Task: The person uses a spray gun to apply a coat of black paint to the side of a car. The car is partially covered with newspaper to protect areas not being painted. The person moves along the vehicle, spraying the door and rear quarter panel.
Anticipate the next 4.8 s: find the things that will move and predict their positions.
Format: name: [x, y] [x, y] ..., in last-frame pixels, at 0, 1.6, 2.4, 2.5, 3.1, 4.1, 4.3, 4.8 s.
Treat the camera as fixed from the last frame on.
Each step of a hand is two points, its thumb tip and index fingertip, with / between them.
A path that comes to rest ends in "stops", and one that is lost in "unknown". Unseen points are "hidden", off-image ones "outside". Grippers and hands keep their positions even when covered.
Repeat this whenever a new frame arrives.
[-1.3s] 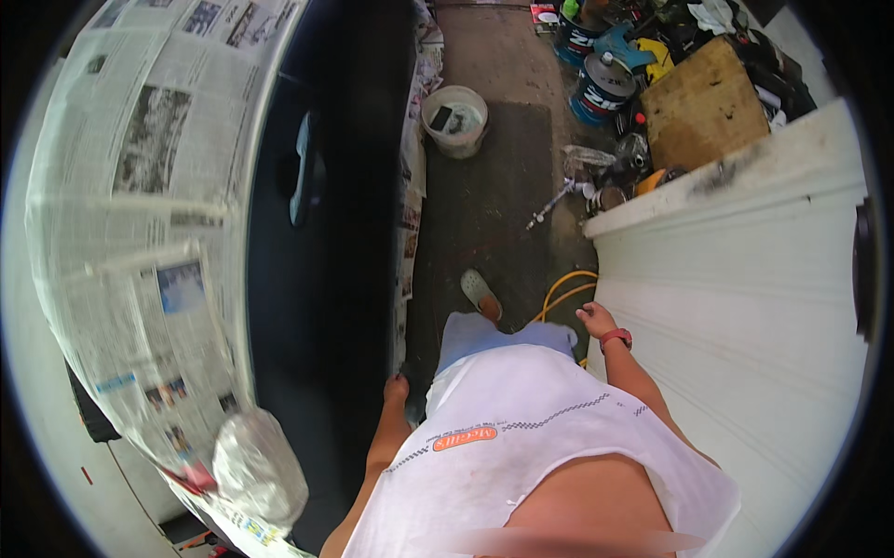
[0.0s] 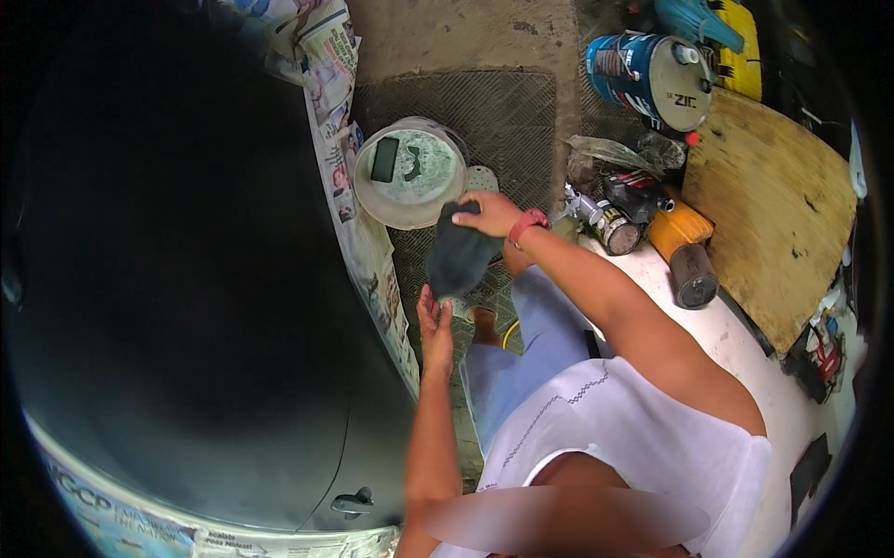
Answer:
white plastic bucket: [411, 173] [420, 171] [558, 19] [564, 12] outside stops
dark gray cloth: [460, 251] [418, 160] [556, 4] outside outside stops
left hand: [444, 300]/[428, 287] [428, 376]/[421, 368] [510, 360]/[482, 356] [510, 361]/[482, 357] [530, 399]/[520, 408] [439, 397]/[422, 377] [456, 387]/[436, 367] [493, 365]/[471, 347]
right hand: [454, 220]/[460, 198] [412, 162]/[424, 178] [556, 15]/[560, 31] [562, 11]/[565, 26] [551, 33]/[552, 18] [545, 327]/[550, 317] [557, 331]/[560, 321] [564, 283]/[567, 278]

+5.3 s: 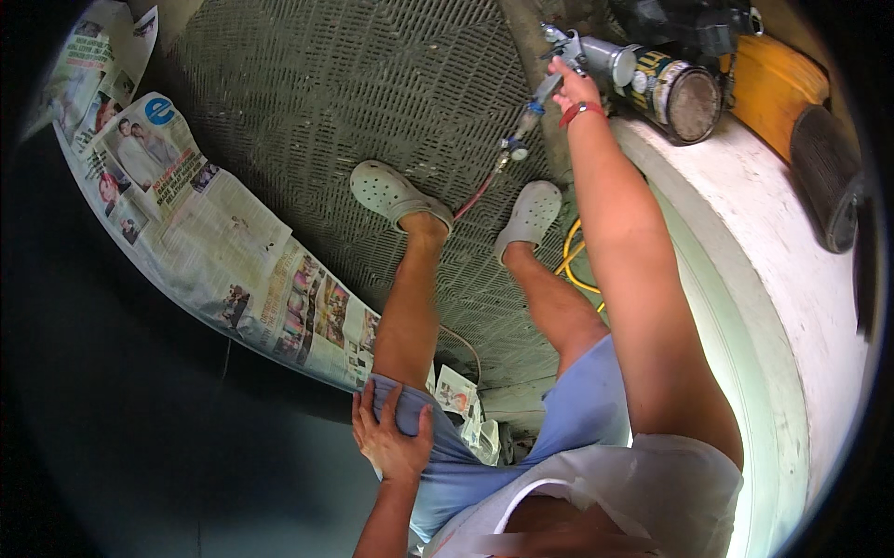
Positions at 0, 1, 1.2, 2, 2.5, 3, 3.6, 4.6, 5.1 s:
metal spray gun with paint cup: [576, 53] hidden hidden outside outside outside outside hidden hidden
red air hose: [474, 199] [613, 510] [619, 538] hidden hidden [494, 524] [495, 553] hidden hidden
left hand: [427, 408]/[397, 385] [460, 514]/[436, 476] [448, 531]/[439, 485] outside [473, 553]/[464, 542] [501, 490]/[504, 465] outside/[354, 547] unknown

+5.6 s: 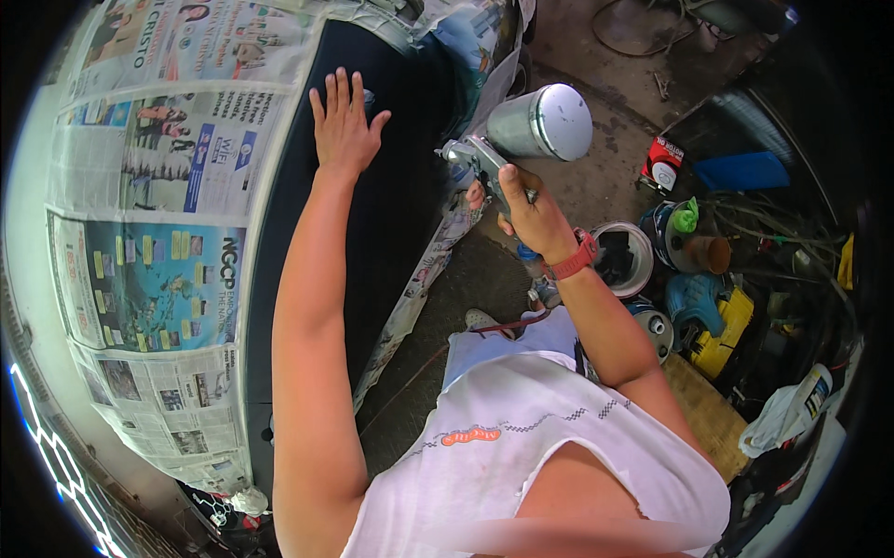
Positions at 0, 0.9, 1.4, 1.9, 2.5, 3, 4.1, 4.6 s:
metal spray gun with paint cup: [493, 153] [499, 159] [493, 169] [461, 187] [438, 219] [387, 242] [329, 415] [325, 411]
red air hose: [496, 328] [522, 290] [519, 296] [494, 318] [482, 345] [450, 377] [353, 463] [361, 459]
left hand: [383, 112]/[354, 74] [424, 139]/[414, 95] [440, 162]/[437, 121] [410, 175]/[383, 135] [405, 187]/[368, 163] [323, 244]/[277, 262] [297, 400]/[306, 405] [306, 385]/[295, 394]
right hand: [497, 164]/[470, 151] [501, 171]/[480, 162] [495, 184]/[474, 173] [467, 200]/[446, 187] [455, 230]/[444, 250] [396, 246]/[390, 264] [331, 429]/[328, 404] [331, 429]/[327, 402]

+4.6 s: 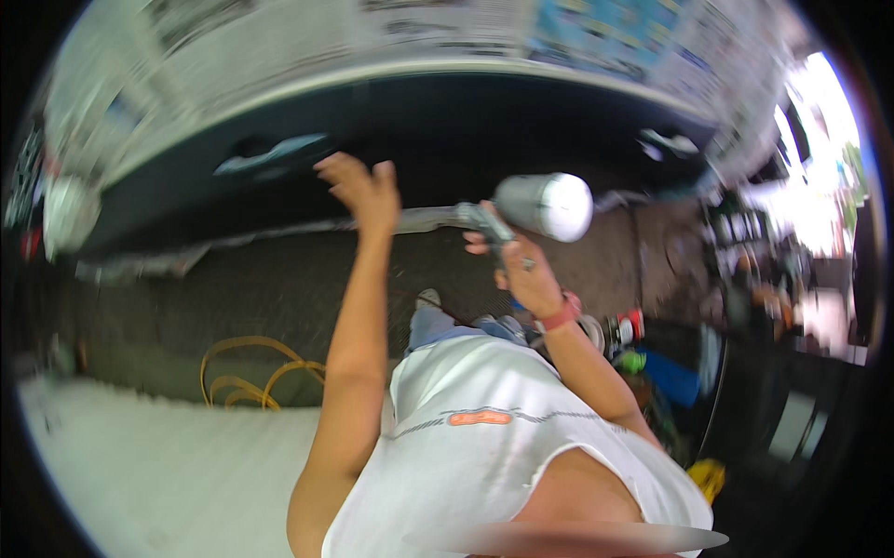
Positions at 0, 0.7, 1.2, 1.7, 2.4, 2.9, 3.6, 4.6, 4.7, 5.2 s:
metal spray gun with paint cup: [501, 218] [604, 236] [661, 243] [646, 239] [571, 225] [550, 227] [534, 225] [516, 236] stops
red air hose: [440, 307] [573, 316] [637, 307] [607, 282] [534, 292] [532, 294] [514, 286] [505, 287] stops
left hand: [380, 162]/[332, 155] [537, 164]/[563, 133] [606, 169]/[634, 159] [636, 177]/[660, 169] [519, 198]/[541, 185] [422, 209]/[438, 191] [521, 208]/[530, 189] [457, 189]/[443, 189] [413, 192]/[395, 195] [494, 201]/[471, 187]
right hand: [507, 242]/[487, 211] [595, 251]/[597, 221] [659, 253]/[657, 233] [651, 244]/[627, 233] [576, 231]/[560, 223] [554, 233]/[538, 226] [539, 232]/[525, 224] [524, 244]/[511, 228] stops

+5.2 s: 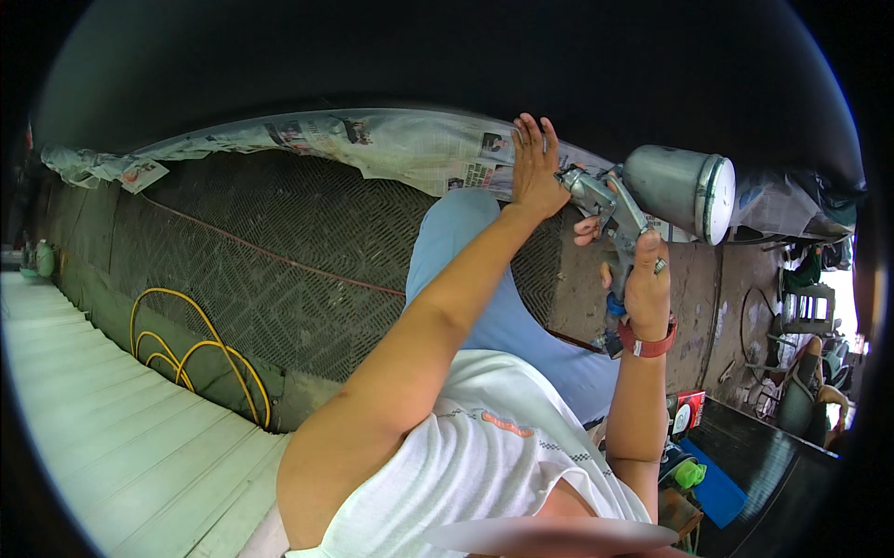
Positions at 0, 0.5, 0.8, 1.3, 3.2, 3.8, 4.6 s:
metal spray gun with paint cup: [623, 201] [617, 200] [620, 201] [638, 175] hidden hidden hidden
red air hose: [573, 342] [577, 344] [581, 346] [587, 364] [641, 443] [634, 444] [679, 436]
left hand: [570, 160]/[535, 114] [519, 119]/[464, 88] [467, 100]/[431, 64] [589, 145]/[600, 102] unknown
right hand: [653, 227]/[607, 188] [647, 226]/[602, 187] [654, 232]/[607, 188] [677, 202]/[610, 170] unknown

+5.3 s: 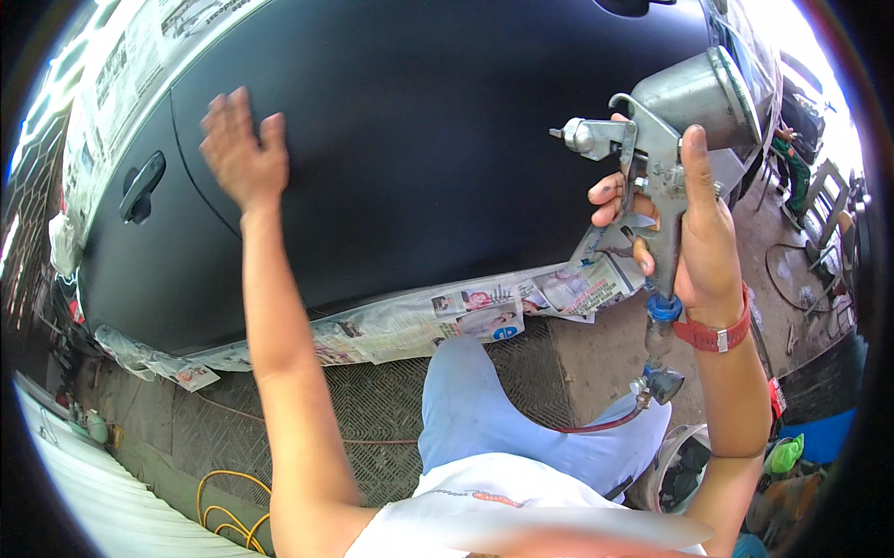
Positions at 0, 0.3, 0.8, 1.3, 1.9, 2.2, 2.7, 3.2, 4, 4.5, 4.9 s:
metal spray gun with paint cup: [654, 144] [662, 148] [675, 155] [674, 163] [673, 168] [693, 180] [703, 232] [687, 246] [634, 255] [636, 260] [629, 263]
red air hose: [598, 425] [612, 395] [620, 381] [631, 382] [639, 367] [650, 368] [663, 365] [630, 359] [596, 376] [576, 370] [579, 372]
left hand: [284, 112]/[246, 87] [325, 83]/[280, 61] [574, 133]/[596, 92] [516, 2]/outside [498, 6]/outside [569, 68]/[550, 14] [648, 61]/[644, 17] [617, 129]/[639, 103] [445, 281]/[473, 268] [555, 229]/[581, 201] [489, 285]/[519, 271]
right hand: [704, 127]/[616, 144] [710, 137]/[628, 148] [716, 150]/[645, 152] [710, 156]/[649, 153] [706, 160]/[640, 170] [725, 178]/[663, 180] [725, 237]/[670, 246] [707, 249]/[663, 246] [653, 254]/[612, 262] [655, 259]/[613, 272] [649, 260]/[606, 276]

